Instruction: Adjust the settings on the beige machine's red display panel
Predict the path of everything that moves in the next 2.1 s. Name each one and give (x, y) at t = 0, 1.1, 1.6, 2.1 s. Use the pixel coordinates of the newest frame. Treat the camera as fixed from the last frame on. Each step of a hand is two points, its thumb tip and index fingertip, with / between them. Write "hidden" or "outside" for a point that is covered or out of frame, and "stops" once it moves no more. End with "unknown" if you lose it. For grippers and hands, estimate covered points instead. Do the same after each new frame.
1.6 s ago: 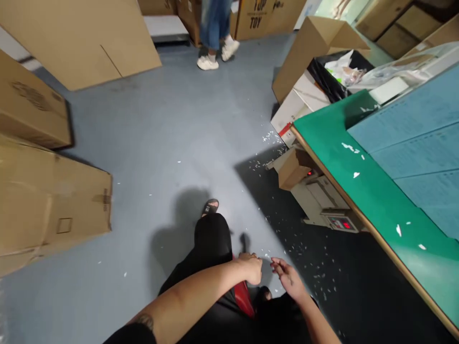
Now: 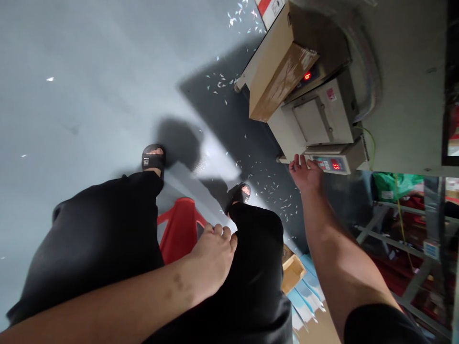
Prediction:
left hand: (220, 261)/(229, 239) (233, 277)/(240, 252) (218, 303)/(227, 275) (233, 252)/(241, 234)
right hand: (306, 161)/(311, 161) (260, 174)/(258, 167) (203, 213)/(196, 202) (204, 198)/(202, 185)

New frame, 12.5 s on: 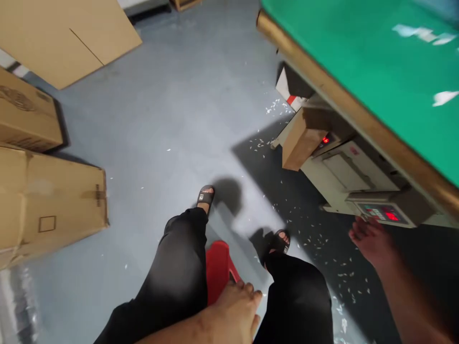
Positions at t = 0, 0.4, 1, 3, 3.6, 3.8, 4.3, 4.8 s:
left hand: (258, 312)/(256, 294) (247, 241)/(243, 239) (251, 321)/(259, 298) unknown
right hand: (366, 226)/(369, 220) (360, 219)/(365, 217) (370, 214)/(376, 212) (303, 315)/(290, 300) outside outside outside outside

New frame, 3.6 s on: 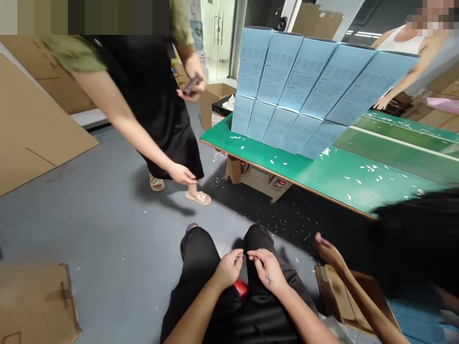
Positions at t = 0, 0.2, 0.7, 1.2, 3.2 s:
left hand: (241, 258)/(244, 251) (234, 267)/(240, 258) (222, 267)/(228, 257) (226, 266)/(232, 258) (248, 327)/(246, 320)
right hand: (256, 256)/(247, 255) (249, 268)/(240, 267) (239, 267)/(234, 266) (248, 261)/(239, 260) (262, 335)/(248, 335)

